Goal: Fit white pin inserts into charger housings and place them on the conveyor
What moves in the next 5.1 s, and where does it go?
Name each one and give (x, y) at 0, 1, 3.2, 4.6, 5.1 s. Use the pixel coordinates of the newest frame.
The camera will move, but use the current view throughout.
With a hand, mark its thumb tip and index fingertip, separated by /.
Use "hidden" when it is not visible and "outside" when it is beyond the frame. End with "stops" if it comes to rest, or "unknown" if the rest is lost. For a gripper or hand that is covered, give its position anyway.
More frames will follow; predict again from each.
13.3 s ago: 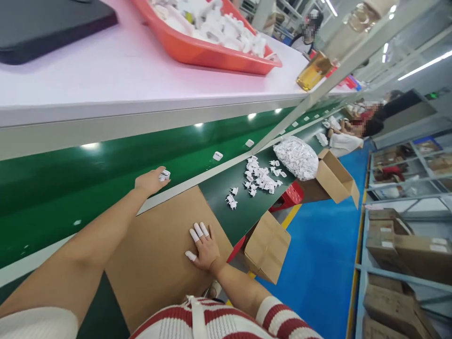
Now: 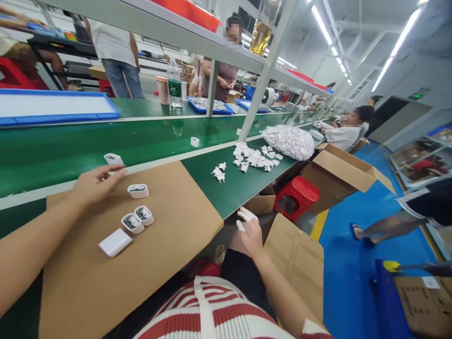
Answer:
white charger housing: hidden (165, 187) hidden (169, 207) (173, 207)
white pin insert: hidden (206, 173) (215, 162) (170, 202) (172, 202)
right hand: (240, 223)/(237, 213) (199, 180)/(202, 170) (203, 165)/(202, 163) (188, 204)/(172, 204) (182, 208)/(172, 207)

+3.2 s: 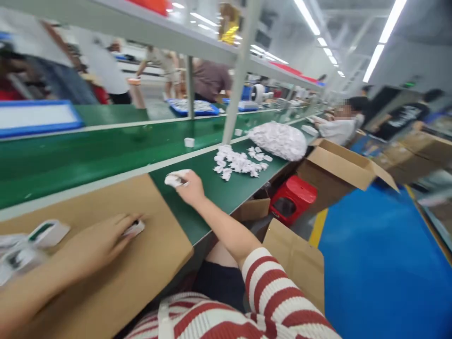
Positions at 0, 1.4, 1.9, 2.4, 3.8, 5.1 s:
white charger housing: hidden (93, 258) (106, 254) (115, 190) outside outside
white charger housing: (189, 142) (189, 142) (189, 142) (189, 142) (144, 229) (160, 238)
white pin insert: (173, 181) (97, 250) (105, 247) (109, 184) outside outside
white pin insert: hidden (174, 198) (174, 198) hidden (159, 219) (88, 254)
right hand: (166, 182)/(167, 179) (144, 236)/(123, 238) (135, 243)/(123, 242) (173, 198)/(173, 184) (163, 219)/(154, 210) (118, 246)/(122, 239)

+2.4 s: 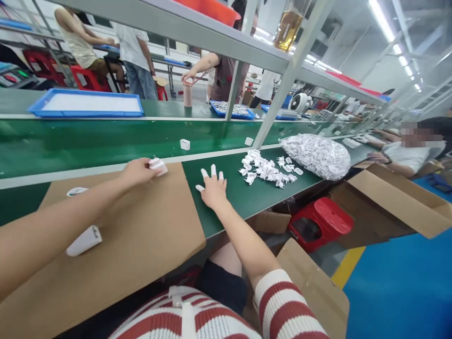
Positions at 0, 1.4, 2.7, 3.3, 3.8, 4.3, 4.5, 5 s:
white charger housing: (158, 168) (12, 166) (12, 166) (12, 166) (12, 166) hidden hidden hidden
white charger housing: (185, 144) (146, 219) (142, 215) (138, 216) (145, 213) (147, 152) (142, 152) (129, 151)
white charger housing: (249, 141) (249, 141) (249, 141) (249, 141) (249, 141) (249, 141) (249, 141) (183, 148)
white pin insert: (155, 162) (4, 159) (4, 159) (4, 159) (4, 159) hidden hidden hidden
white pin insert: hidden (186, 201) (135, 211) (141, 212) (145, 210) (146, 146) (141, 146) (127, 146)
white pin insert: (218, 190) (218, 190) (218, 190) (218, 190) (218, 190) (212, 192) (208, 190) (215, 187)
left hand: (164, 173)/(156, 171) (157, 225)/(163, 203) (158, 220)/(164, 213) (157, 221)/(161, 220) (159, 219)/(157, 221) (156, 158)/(143, 150) (172, 146)/(151, 127) (185, 156)/(185, 151)
right hand: (200, 186)/(202, 174) (188, 202)/(183, 192) (153, 213)/(157, 208) (168, 216)/(152, 215) (166, 212)/(156, 202) (208, 194)/(213, 182) (202, 193)/(207, 182) (207, 190)/(215, 182)

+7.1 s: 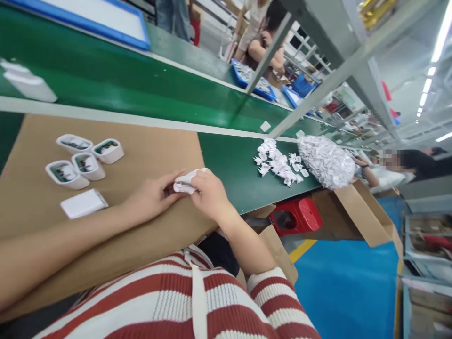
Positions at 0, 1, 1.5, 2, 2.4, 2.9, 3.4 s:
white charger housing: (181, 186) (202, 176) (175, 124) (156, 89) (122, 90) stops
white charger housing: (108, 151) (108, 151) (108, 151) (108, 151) (106, 152) (172, 186) (169, 186)
white pin insert: (185, 181) (200, 171) (175, 120) (155, 81) (119, 78) stops
white pin insert: hidden hidden hidden hidden (233, 162) (196, 175) (193, 181)
bunch of white pin inserts: (275, 161) (275, 161) (272, 157) (257, 153) (256, 157) stops
left hand: (183, 192)/(185, 174) (186, 179)/(179, 177) unknown
right hand: (188, 187)/(177, 185) (213, 168)/(217, 155) (274, 167)/(280, 166) (251, 165)/(249, 157) (236, 162)/(240, 163) (196, 179)/(196, 171) (195, 183)/(191, 177)

